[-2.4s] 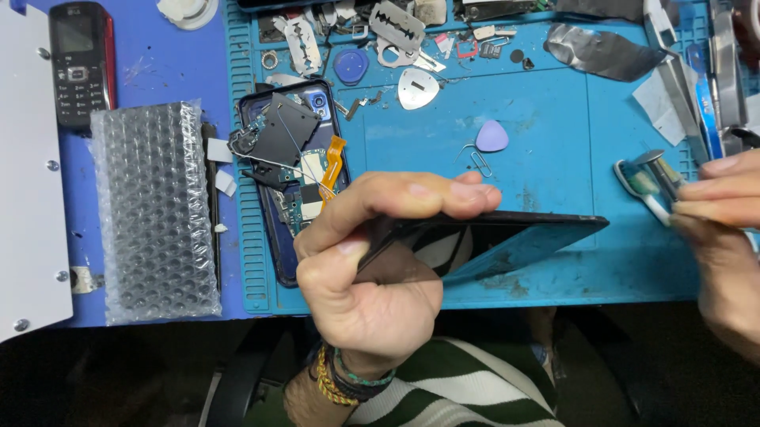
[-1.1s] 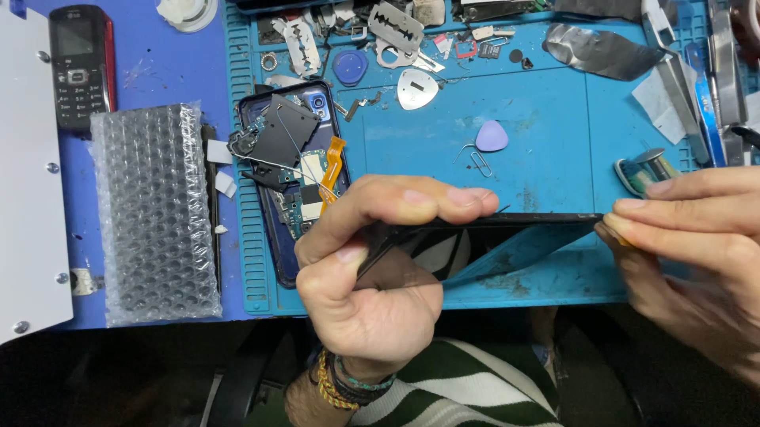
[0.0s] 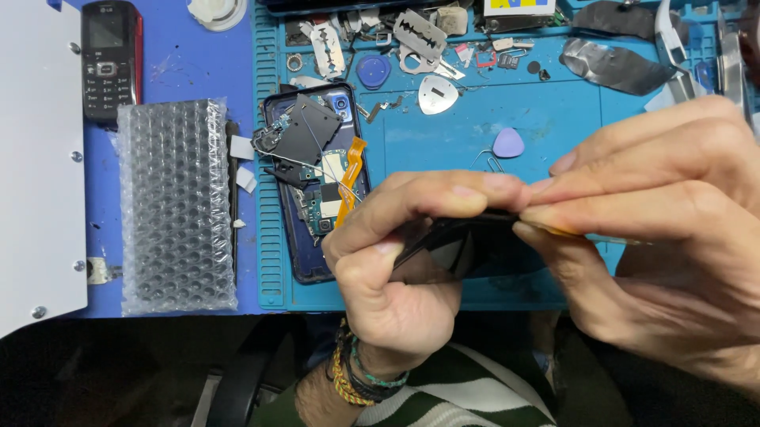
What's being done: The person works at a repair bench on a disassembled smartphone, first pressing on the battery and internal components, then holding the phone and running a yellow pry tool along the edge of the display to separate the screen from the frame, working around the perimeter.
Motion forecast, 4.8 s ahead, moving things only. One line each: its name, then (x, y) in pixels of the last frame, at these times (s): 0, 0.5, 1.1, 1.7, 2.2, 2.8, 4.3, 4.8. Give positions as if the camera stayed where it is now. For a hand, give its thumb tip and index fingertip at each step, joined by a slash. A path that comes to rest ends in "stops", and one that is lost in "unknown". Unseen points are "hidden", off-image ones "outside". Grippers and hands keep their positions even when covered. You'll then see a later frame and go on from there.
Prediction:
black smartphone display assembly: (493, 244) (492, 242) (492, 237) (509, 235) (485, 232) (547, 259) (570, 240) (561, 237)
thin pry blade with yellow tape: (552, 230) (581, 234) (611, 238) (636, 242) (627, 246) (694, 274) (690, 256) (681, 266)
thin black adhesive strip: hidden hidden hidden hidden hidden hidden (579, 198) (532, 209)
left hand: (403, 243)/(471, 205) (422, 238)/(492, 201) (409, 242)/(485, 204) (392, 242)/(466, 203) (342, 242)/(357, 169) (536, 293)/(473, 232) (623, 247)/(637, 230) (601, 238)/(660, 237)

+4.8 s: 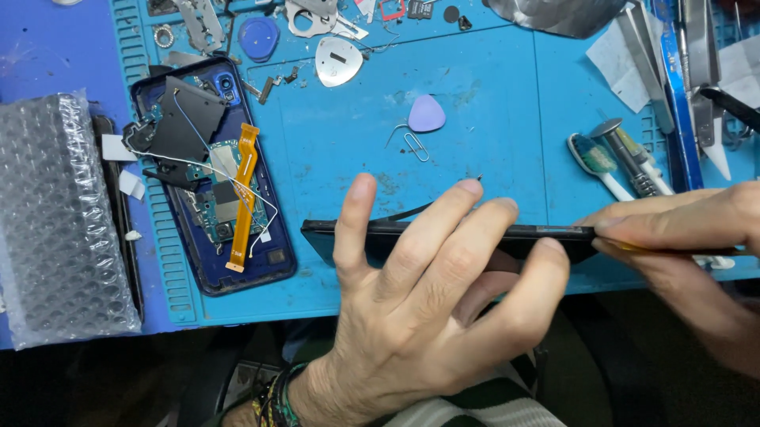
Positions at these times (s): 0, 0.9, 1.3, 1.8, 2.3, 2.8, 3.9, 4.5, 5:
thin pry blade with yellow tape: (620, 246) (619, 265) (625, 262) (633, 268) (631, 258) (610, 250) (630, 246) (653, 243) (643, 246)
thin black adhesive strip: (418, 210) (417, 213) (420, 210) (428, 212) (428, 212) (426, 211) (423, 207) (440, 212) (443, 213)
left hand: (500, 240)/(556, 245) (567, 267)/(579, 250) (552, 254)/(563, 248) (556, 264)/(562, 256) (553, 259)/(560, 252) (558, 258)/(564, 252) (553, 265)/(559, 245) (536, 247)/(573, 241) (546, 256)/(578, 243)
right hand: (608, 254)/(591, 237) (623, 271)/(610, 247) (609, 290)/(608, 237) (643, 276)/(620, 244) (640, 274)/(627, 242) (615, 255)/(609, 243) (643, 249)/(624, 233) (623, 250)/(651, 226) (616, 245)/(649, 241)

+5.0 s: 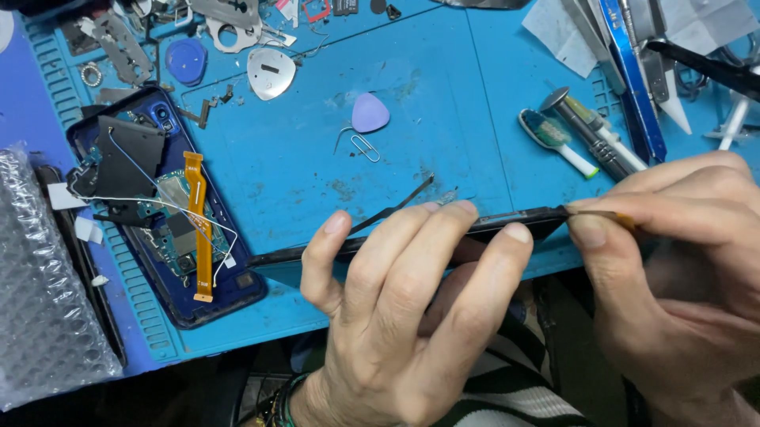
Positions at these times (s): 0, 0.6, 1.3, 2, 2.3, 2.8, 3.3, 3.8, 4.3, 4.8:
thin pry blade with yellow tape: (603, 216) (616, 222) (630, 229) (631, 217) (631, 227) (629, 235) (623, 233) (632, 222) (636, 227) (627, 230)
thin black adhesive strip: (387, 212) (383, 203) (391, 211) (394, 211) (387, 204) (391, 211) (395, 214) (396, 217) (407, 218) (398, 219)
left hand: (498, 242)/(521, 226) (483, 236)/(526, 222) (488, 238)/(534, 224) (479, 238)/(530, 220) (523, 248)/(538, 225) (489, 244)/(536, 228) (489, 237)/(537, 225) (494, 242)/(535, 229) (523, 259)/(538, 237) (496, 245)/(538, 230)
right hand: (578, 218)/(607, 210) (598, 219)/(620, 217) (620, 231)/(629, 213) (606, 221)/(626, 209) (609, 224)/(628, 217) (601, 230)/(631, 224) (604, 232)/(634, 231) (605, 219)/(620, 214) (609, 226)/(619, 214) (599, 227)/(620, 219)

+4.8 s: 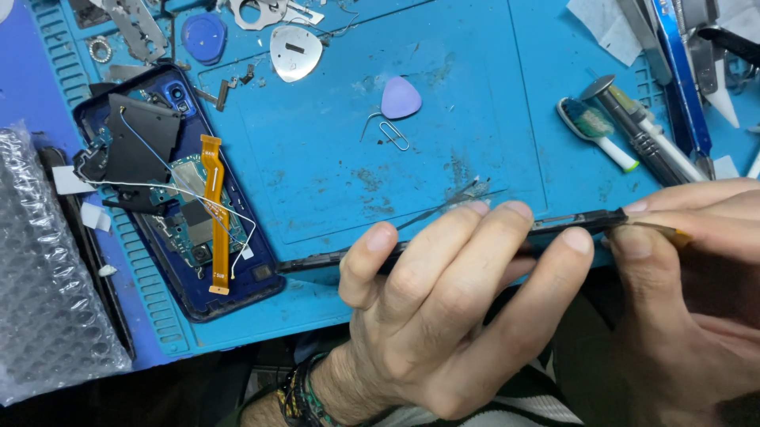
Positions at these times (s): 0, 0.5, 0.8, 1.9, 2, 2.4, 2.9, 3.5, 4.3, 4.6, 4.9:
black smartphone display assembly: (451, 246) (454, 244) (451, 243) (438, 235) (432, 227) (422, 226) stops
thin pry blade with yellow tape: (661, 230) (663, 231) (661, 231) (651, 174) (642, 151) (631, 146) (630, 150) (637, 160) (635, 157) (631, 166) (623, 175)
left hand: (534, 243)/(582, 229) (536, 241)/(581, 227) (541, 240)/(586, 226) (536, 225)/(557, 177) (532, 226)/(539, 161) (529, 235)/(524, 153) (525, 222)/(521, 156) (527, 223)/(527, 158) stops
right hand: (629, 226)/(655, 219) (643, 230)/(669, 231) (638, 233)/(666, 230) (619, 181)/(674, 184) (614, 169)/(651, 166) (610, 165)/(644, 158) (617, 175)/(638, 163) (623, 177)/(651, 168) (612, 165)/(644, 162) (608, 176)/(632, 171) (601, 182)/(625, 180)

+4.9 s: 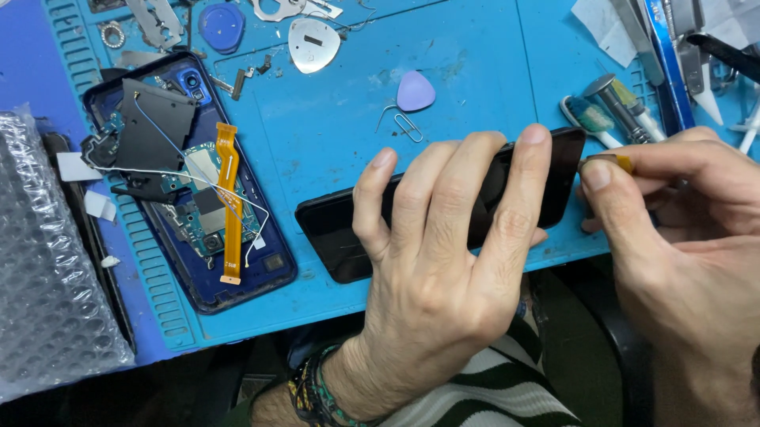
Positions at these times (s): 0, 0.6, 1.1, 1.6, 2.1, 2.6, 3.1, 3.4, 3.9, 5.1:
thin pry blade with yellow tape: (610, 161) (607, 173) (610, 169) (606, 172) (610, 167) (614, 143) (611, 155) (609, 166) (609, 154) (602, 173)
left hand: (535, 205)/(534, 131) (538, 201)/(536, 129) (538, 203)/(534, 131) (534, 198)/(531, 128) (537, 202)/(533, 132) (533, 202)/(529, 137) (533, 199)/(529, 132) (533, 199)/(531, 136) (520, 192)/(529, 137) (521, 190)/(532, 134)
right hand: (592, 168)/(612, 165) (590, 180)/(610, 175) (595, 175)/(615, 174) (594, 174)/(619, 180) (594, 174)/(614, 176) (599, 149)/(625, 148) (593, 168)/(618, 165) (591, 177)/(608, 175) (594, 162)/(618, 162) (588, 183)/(606, 179)

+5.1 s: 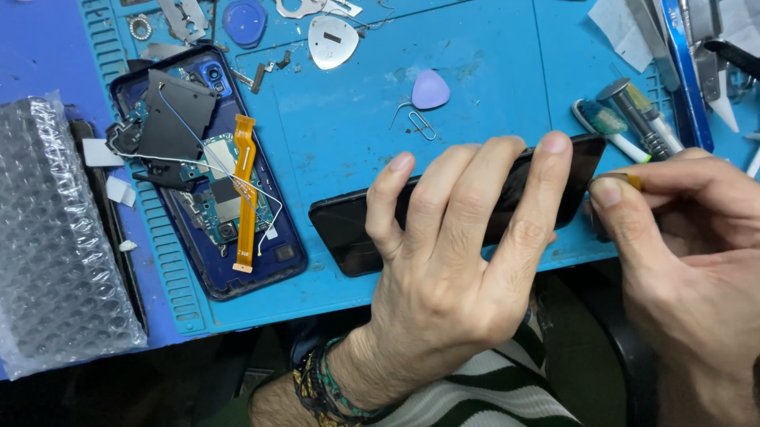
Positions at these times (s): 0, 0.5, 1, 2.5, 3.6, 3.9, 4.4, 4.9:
right hand: (604, 189)/(624, 185) (606, 184)/(628, 183) (611, 186)/(638, 185) (616, 177)/(642, 179) (602, 183)/(627, 185) (601, 191)/(622, 193) (600, 184)/(622, 188) (603, 187)/(631, 192)

